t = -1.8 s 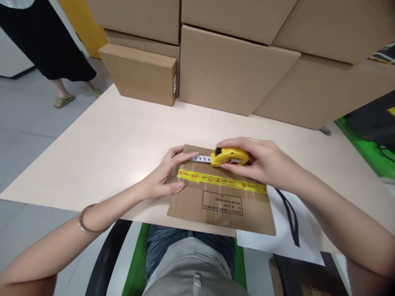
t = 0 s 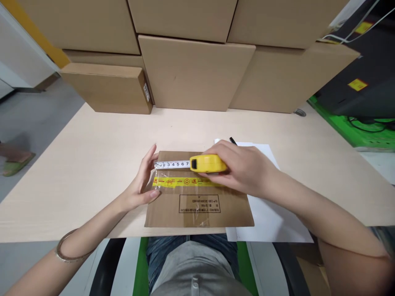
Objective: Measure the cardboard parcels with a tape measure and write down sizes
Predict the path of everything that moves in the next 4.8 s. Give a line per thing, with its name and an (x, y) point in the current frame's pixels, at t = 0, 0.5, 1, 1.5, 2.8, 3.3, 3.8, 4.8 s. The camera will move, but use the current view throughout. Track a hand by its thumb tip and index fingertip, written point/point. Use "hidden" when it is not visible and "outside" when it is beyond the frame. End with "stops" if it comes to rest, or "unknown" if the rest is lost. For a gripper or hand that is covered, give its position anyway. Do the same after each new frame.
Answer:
small cardboard parcel with yellow tape: (199, 188) (198, 187) (206, 166) (205, 171) hidden (208, 169) (201, 181) (217, 188)
yellow tape measure: (209, 164) (271, 152) (338, 169) (220, 155) (288, 150) (269, 140) (238, 120) (242, 132)
left hand: (158, 195)/(155, 146) (159, 158)/(179, 161) (155, 190)/(145, 134) (168, 205)/(150, 147) unknown
right hand: (200, 174)/(202, 160) (263, 139)/(255, 153) (338, 158)/(297, 156) (207, 175)/(198, 147) (274, 164)/(284, 146) (255, 163)/(251, 139) (227, 131)/(230, 116) (227, 147)/(221, 123)

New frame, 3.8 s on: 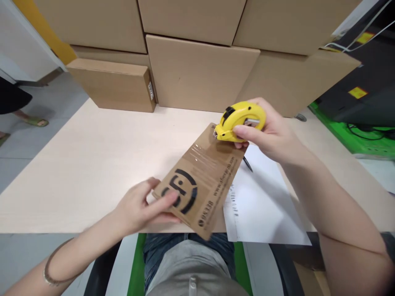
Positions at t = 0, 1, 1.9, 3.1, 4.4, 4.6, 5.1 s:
small cardboard parcel with yellow tape: (202, 179) (218, 186) (219, 185) hidden (203, 187) stops
yellow tape measure: (242, 121) (245, 133) (262, 135) (244, 128) (207, 177) stops
black pen: (246, 161) (246, 161) (246, 161) (246, 161) (254, 132) (263, 143) (261, 138)
left hand: (174, 220)/(170, 193) (197, 176)/(204, 134) (195, 175)/(206, 141) unknown
right hand: (231, 130)/(234, 116) (229, 147)/(225, 123) (250, 150)/(250, 125) (233, 134)/(228, 109) (238, 143)/(248, 147) (236, 138)/(243, 144) (231, 146)/(244, 148)

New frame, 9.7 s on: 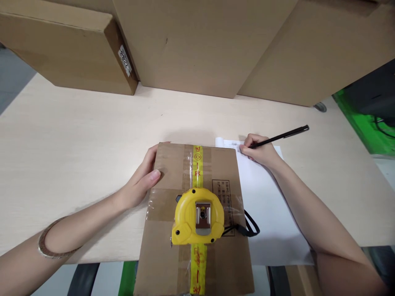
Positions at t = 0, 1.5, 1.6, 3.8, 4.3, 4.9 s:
yellow tape measure: (199, 216) (199, 216) (199, 216) (134, 213) (255, 211) (293, 203)
black pen: (276, 138) (229, 144) stops
left hand: (156, 170)/(169, 146) (143, 192)/(152, 150) (135, 259)/(140, 182) (146, 220)/(147, 153) (144, 218)/(160, 185) (144, 215)/(164, 194)
right hand: (239, 148)/(250, 150) (235, 156)/(232, 150) (221, 202)/(209, 163) (115, 254)/(94, 228) (240, 225)/(230, 219) (274, 215)/(292, 202)

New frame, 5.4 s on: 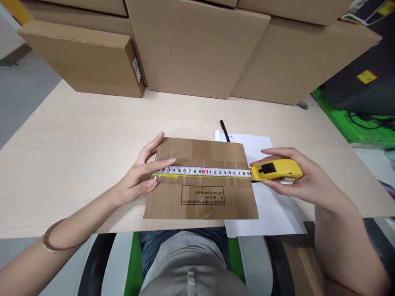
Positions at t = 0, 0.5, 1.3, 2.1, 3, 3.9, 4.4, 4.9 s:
small cardboard parcel with yellow tape: (201, 178) (204, 181) (201, 178) (210, 165) (213, 161) (213, 163) (197, 176) (217, 184)
yellow tape measure: (276, 170) (201, 167) (287, 158) (218, 142) (308, 148) (293, 137) (237, 107) (220, 91)
left hand: (158, 181)/(171, 163) (158, 192)/(154, 135) (150, 157)/(168, 138) (166, 201)/(151, 147) (166, 201)/(157, 157) (166, 201)/(137, 138) unknown
right hand: (262, 182)/(260, 156) (192, 185)/(190, 164) (284, 148)/(281, 170) (204, 164)/(189, 135) (292, 162)/(308, 141) (276, 155)/(282, 130) (222, 119)/(229, 86) (207, 98)/(214, 68)

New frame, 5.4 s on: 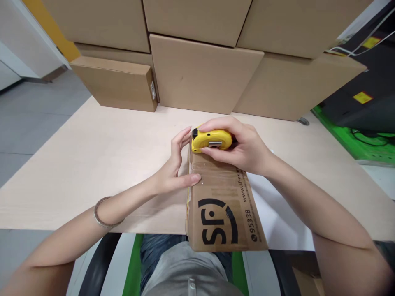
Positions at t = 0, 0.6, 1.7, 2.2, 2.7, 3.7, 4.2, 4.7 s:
small cardboard parcel with yellow tape: (222, 193) (221, 189) hidden (199, 193) (199, 193) (198, 193) (201, 188) (202, 186)
yellow tape measure: (212, 141) (264, 141) (268, 125) (217, 183) (210, 184) stops
black pen: (238, 147) (238, 147) (238, 147) (238, 147) (238, 147) (257, 141) (273, 135) (260, 148)
left hand: (198, 183)/(192, 129) (197, 182)/(208, 146) unknown
right hand: (203, 152)/(197, 132) (253, 154)/(258, 134) (260, 131)/(268, 106) (207, 182)/(212, 166) (235, 150)/(237, 153) (256, 148)/(248, 159) (258, 141)/(254, 151) (230, 148)/(239, 149)

